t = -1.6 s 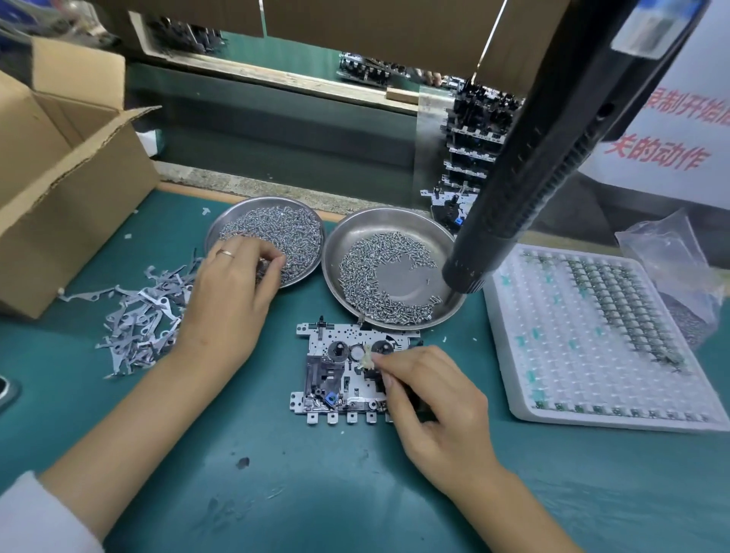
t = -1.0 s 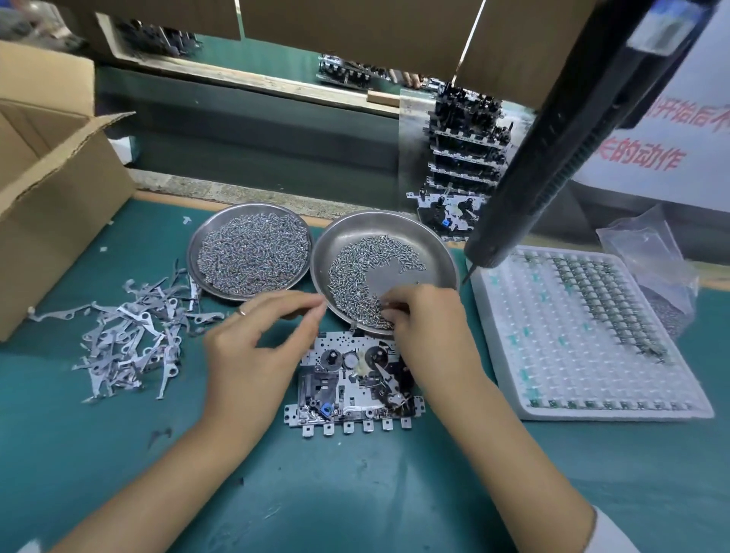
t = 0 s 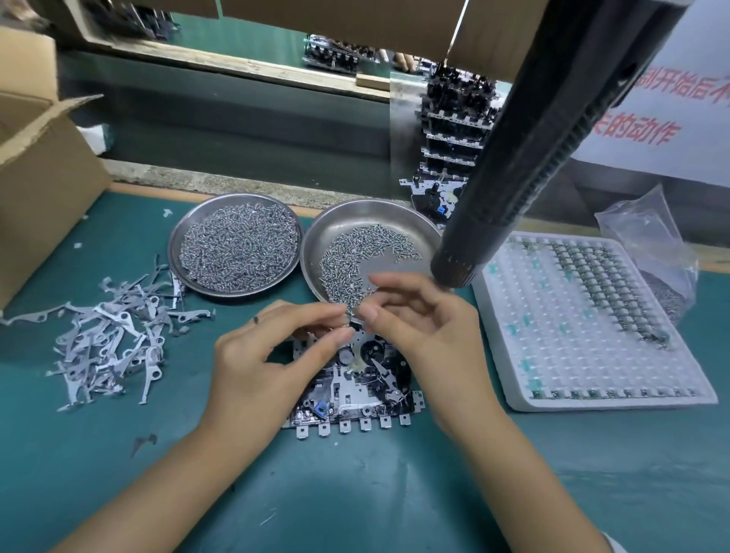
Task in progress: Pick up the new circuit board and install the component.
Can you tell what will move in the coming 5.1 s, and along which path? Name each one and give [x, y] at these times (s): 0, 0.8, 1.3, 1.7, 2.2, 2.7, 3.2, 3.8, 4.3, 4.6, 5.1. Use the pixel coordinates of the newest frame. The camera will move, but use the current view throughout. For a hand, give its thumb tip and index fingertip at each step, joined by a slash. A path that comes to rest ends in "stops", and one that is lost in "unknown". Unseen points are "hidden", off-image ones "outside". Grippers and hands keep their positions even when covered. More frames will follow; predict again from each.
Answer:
small green and silver component: hidden hidden hidden hidden hidden [592, 297] [513, 313] [372, 342] [373, 344] [366, 357] [365, 380]
left hand: [347, 330]/[344, 305] [354, 335]/[343, 304] [366, 351]/[364, 313] [341, 339]/[350, 324] [334, 327]/[345, 313] [338, 330]/[346, 318] [344, 334]/[349, 309] [360, 348]/[370, 325] [364, 354]/[373, 336] [370, 357]/[365, 310] [363, 384]/[368, 332]
right hand: [361, 312]/[367, 284] [353, 330]/[357, 297] [354, 363]/[355, 313] [438, 338]/[429, 321] [614, 308]/[584, 295] [620, 304]/[584, 279] [454, 371]/[461, 375] [369, 354]/[369, 328] [370, 353]/[365, 324] [369, 361]/[358, 339] [369, 381]/[362, 364]

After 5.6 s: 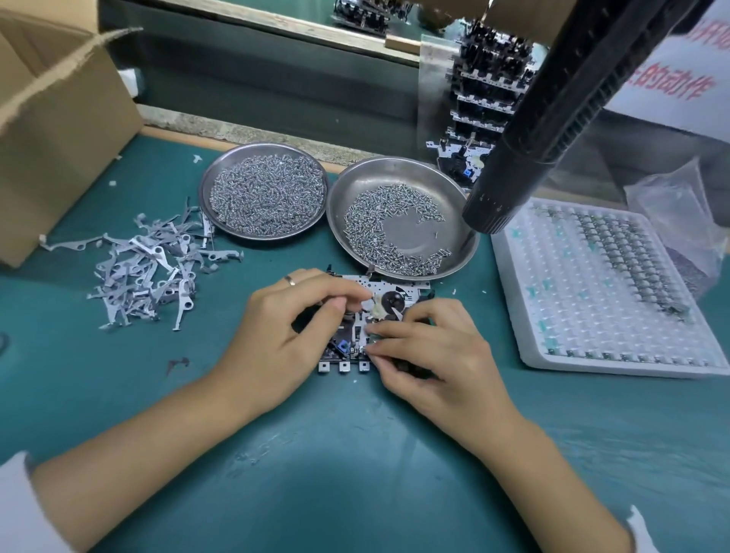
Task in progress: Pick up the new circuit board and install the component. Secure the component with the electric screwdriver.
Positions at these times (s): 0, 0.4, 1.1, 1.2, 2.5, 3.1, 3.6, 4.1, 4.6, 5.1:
black electric screwdriver: [570, 80] [570, 80] [570, 80] [570, 80] [556, 154] [568, 160] [578, 165] [569, 150] [626, 20] [626, 20]
left hand: [344, 295]/[371, 293] [369, 360]/[377, 319] [378, 359]/[384, 336] [380, 359]/[383, 336] [380, 353]/[372, 336] [379, 356]/[369, 341] [375, 356]/[381, 333] [372, 356]/[380, 335] [377, 356]/[383, 334] [367, 329]/[381, 317]
right hand: [370, 347]/[367, 341] [376, 353]/[369, 336] [469, 272]/[459, 255] [538, 202]/[591, 150] [411, 213]/[448, 195] unknown

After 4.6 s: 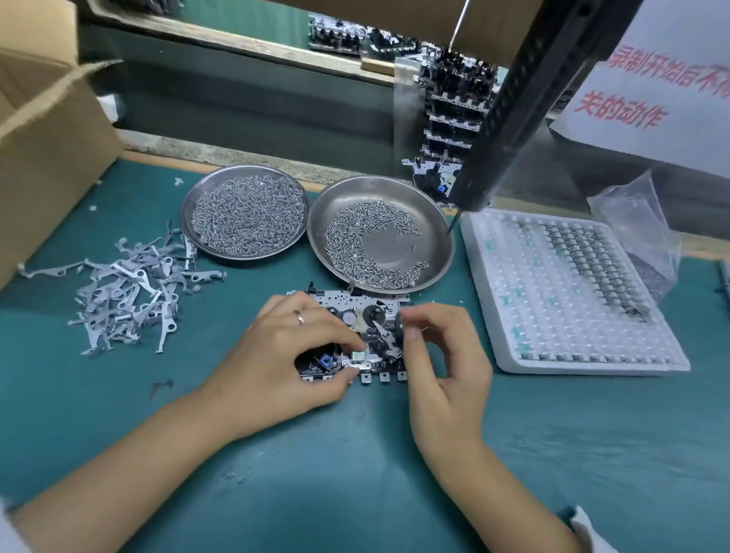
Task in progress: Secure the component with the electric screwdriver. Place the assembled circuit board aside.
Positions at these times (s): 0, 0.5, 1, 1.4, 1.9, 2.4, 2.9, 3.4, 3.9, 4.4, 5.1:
black and silver mechanism board: [354, 337] [353, 340] [378, 387] [482, 459] [700, 462] outside outside hidden hidden hidden hidden
black and silver mechanism board: [437, 180] [437, 180] [437, 180] [437, 180] [437, 180] [437, 180] [437, 180] [442, 159] [447, 137] [352, 345] [349, 359]
left hand: [359, 369]/[364, 347] [348, 344]/[361, 331] [332, 310]/[342, 302] [334, 320]/[339, 308] [339, 327]/[346, 315] [345, 322]/[347, 315] [356, 228]/[361, 217] unknown
right hand: [416, 323]/[401, 307] [371, 343]/[362, 334] [316, 447]/[325, 430] [442, 528]/[448, 508] [646, 483]/[638, 470] [571, 409]/[563, 389] [368, 301]/[348, 277] [369, 300]/[356, 293] [397, 288]/[372, 264] [376, 349]/[368, 319] [348, 393]/[338, 349]

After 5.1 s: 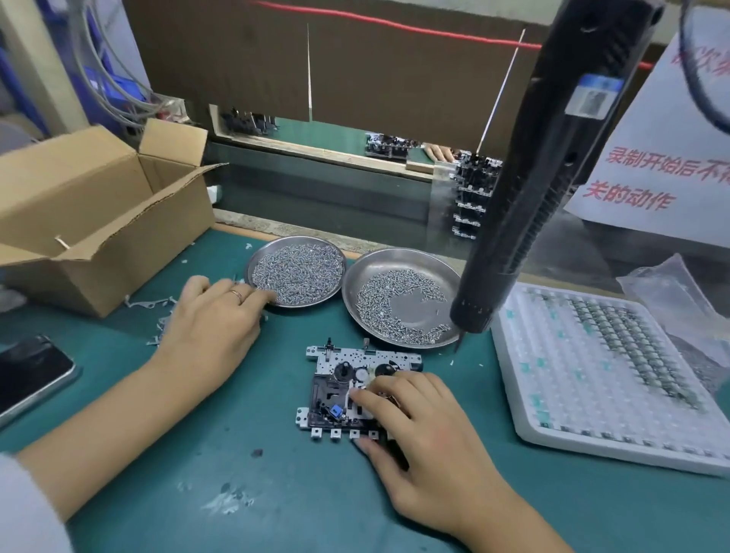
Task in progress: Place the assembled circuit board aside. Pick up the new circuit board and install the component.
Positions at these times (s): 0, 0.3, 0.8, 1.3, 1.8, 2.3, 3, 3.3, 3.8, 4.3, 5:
flat gray metal lever: hidden [244, 288] [369, 360] [367, 400] [363, 406] [366, 408] [363, 416] stops
left hand: [249, 308]/[259, 300] [240, 290]/[250, 286] [378, 361]/[372, 355] [363, 393]/[366, 401] [363, 403]/[363, 410] [365, 407]/[366, 412] [364, 413]/[370, 396] [369, 415]/[360, 413] [362, 414]/[361, 411] [298, 288]/[298, 263] [297, 274]/[296, 272]
right hand: [359, 435]/[355, 391] [358, 427]/[355, 390] [385, 379]/[375, 364] [386, 395]/[373, 384] [390, 405]/[371, 397] [391, 405]/[373, 397] [382, 410]/[381, 414] [382, 411]/[381, 414] [392, 390]/[387, 400] [394, 383]/[391, 395] [389, 386]/[384, 400]

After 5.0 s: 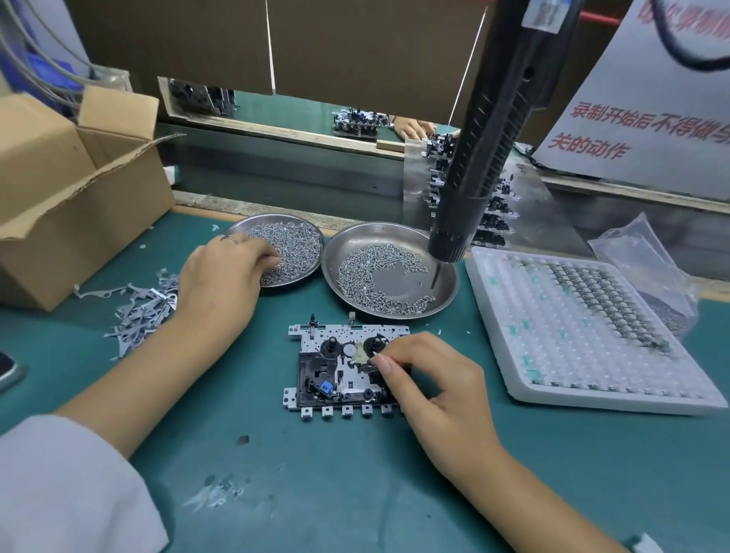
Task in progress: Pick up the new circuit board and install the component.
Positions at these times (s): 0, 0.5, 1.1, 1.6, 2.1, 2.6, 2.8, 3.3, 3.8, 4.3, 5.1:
left hand: [272, 251]/[270, 250] [281, 253]/[282, 251] [285, 253]/[281, 256] [363, 300]/[361, 301] [387, 338]/[401, 338] [400, 341]/[406, 339] [401, 341]/[404, 331] [398, 326]/[394, 324] [309, 263]/[317, 254] [390, 342]/[396, 339] [343, 292]/[347, 278]
right hand: [380, 356]/[376, 372] [376, 357]/[373, 373] [375, 357]/[372, 369] [387, 340]/[377, 339] [394, 349]/[382, 354] [398, 338]/[381, 345] [398, 338]/[385, 349] [409, 329]/[390, 342] [403, 332]/[389, 348] [391, 341]/[376, 351] [388, 289]/[385, 291]

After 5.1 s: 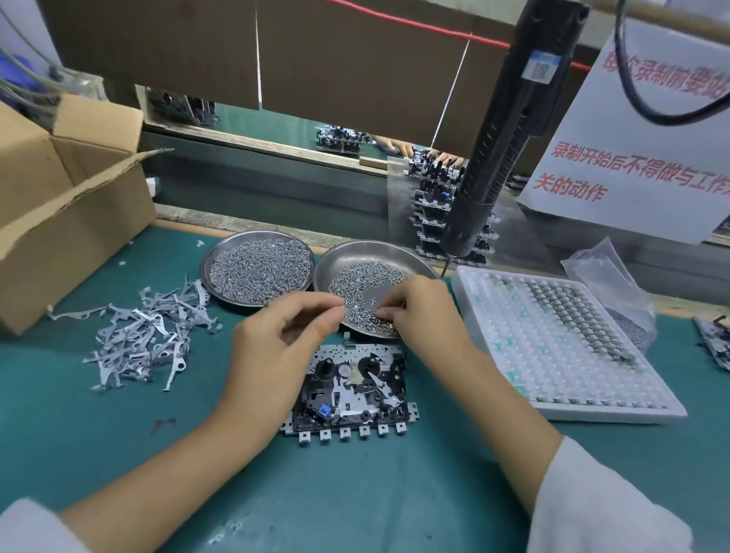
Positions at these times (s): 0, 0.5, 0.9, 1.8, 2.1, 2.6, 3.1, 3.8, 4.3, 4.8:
small green and silver component: hidden hidden hidden hidden hidden hidden [596, 343] [491, 346] [385, 350] [386, 350]
left hand: [342, 314]/[347, 302] [363, 330]/[367, 315] [385, 357]/[387, 327] [398, 372]/[400, 341] [380, 353]/[394, 338] [363, 339]/[371, 326] [364, 340]/[372, 327] [371, 347]/[380, 329] [378, 359]/[388, 333] [384, 363]/[390, 342]
right hand: [379, 307]/[376, 309] [390, 330]/[385, 315] [391, 354]/[393, 338] [392, 370]/[385, 342] [437, 331]/[433, 324] [612, 352]/[578, 338] [628, 358]/[579, 333] [440, 346]/[442, 333] [383, 364]/[383, 337] [386, 362]/[382, 338]

